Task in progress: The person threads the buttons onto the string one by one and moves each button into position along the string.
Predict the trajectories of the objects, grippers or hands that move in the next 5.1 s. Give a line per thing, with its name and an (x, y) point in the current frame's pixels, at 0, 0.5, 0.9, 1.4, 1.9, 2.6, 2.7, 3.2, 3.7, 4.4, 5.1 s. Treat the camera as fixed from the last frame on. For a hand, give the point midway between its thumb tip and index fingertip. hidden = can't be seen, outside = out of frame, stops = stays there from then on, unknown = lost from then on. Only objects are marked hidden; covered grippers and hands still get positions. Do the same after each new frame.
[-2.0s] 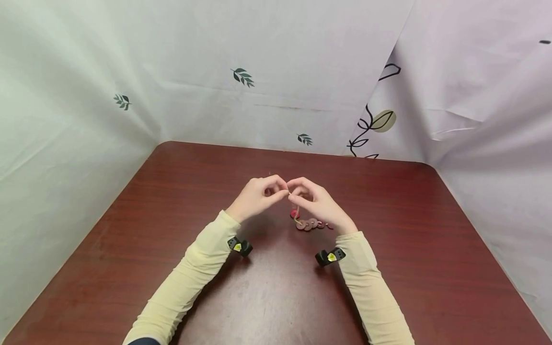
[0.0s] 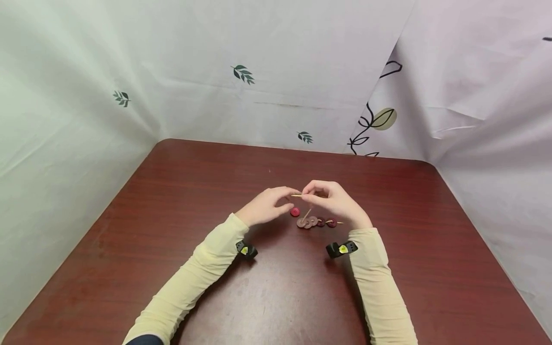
bright red button: (295, 212) (294, 214) (291, 215) (286, 221) (285, 222) (285, 215) (286, 215) (285, 211) (284, 203) (283, 197) (286, 195)
left hand: (294, 201) (295, 218) (293, 220) (285, 227) (285, 225) (286, 221) (287, 221) (286, 217) (283, 209) (283, 202) (285, 199)

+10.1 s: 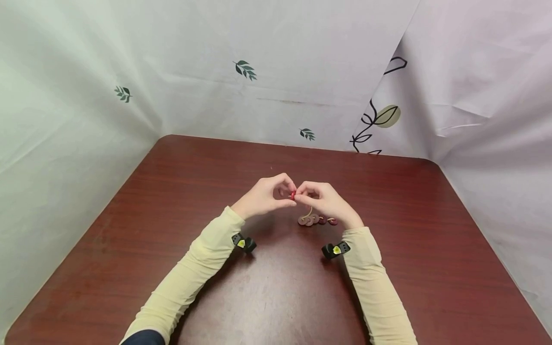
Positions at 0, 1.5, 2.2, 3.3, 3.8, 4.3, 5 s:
bright red button: (293, 195) (294, 195) (292, 194) (293, 196) (293, 199) (293, 203) (295, 209)
left hand: (291, 199) (291, 195) (290, 194) (288, 192) (287, 190) (286, 187) (283, 183)
right hand: (293, 201) (292, 200) (290, 197) (290, 200) (292, 202) (292, 207) (295, 212)

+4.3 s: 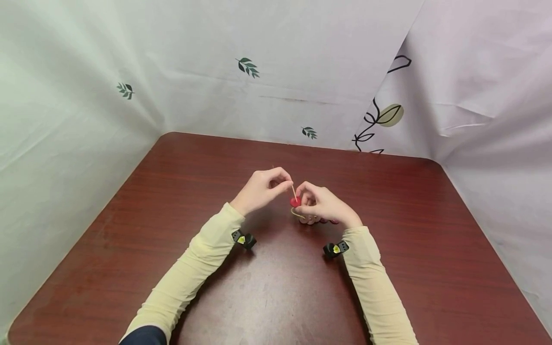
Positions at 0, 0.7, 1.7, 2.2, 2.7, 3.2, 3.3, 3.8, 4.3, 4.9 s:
bright red button: (296, 201) (297, 207) (300, 216) (294, 217) (294, 217) (294, 217) (294, 217) (294, 217) (295, 218) (310, 214)
yellow string with threaded buttons: (308, 219) (306, 220) (303, 220) (306, 219) (309, 219) (309, 219) (309, 219) (308, 218) (310, 219) (319, 211)
left hand: (288, 185) (285, 181) (285, 184) (286, 187) (286, 188) (285, 188) (284, 188) (282, 188) (273, 193) (266, 192)
right hand: (294, 206) (297, 211) (298, 219) (307, 213) (331, 213) (346, 223) (346, 223) (343, 220) (345, 206) (348, 185)

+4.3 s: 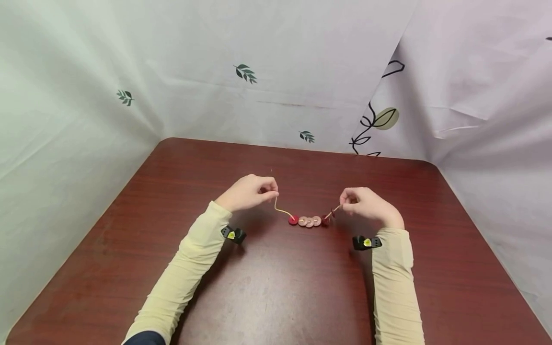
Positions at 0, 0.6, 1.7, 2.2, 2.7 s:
bright red button: (293, 220) (308, 217) (314, 207) (301, 203) (264, 196)
yellow string with threaded buttons: (309, 221) (317, 214) (320, 205) (314, 199) (315, 198)
left hand: (272, 196) (265, 195) (263, 200) (264, 205) (258, 194)
right hand: (343, 208) (345, 187) (366, 165) (379, 159) (367, 170)

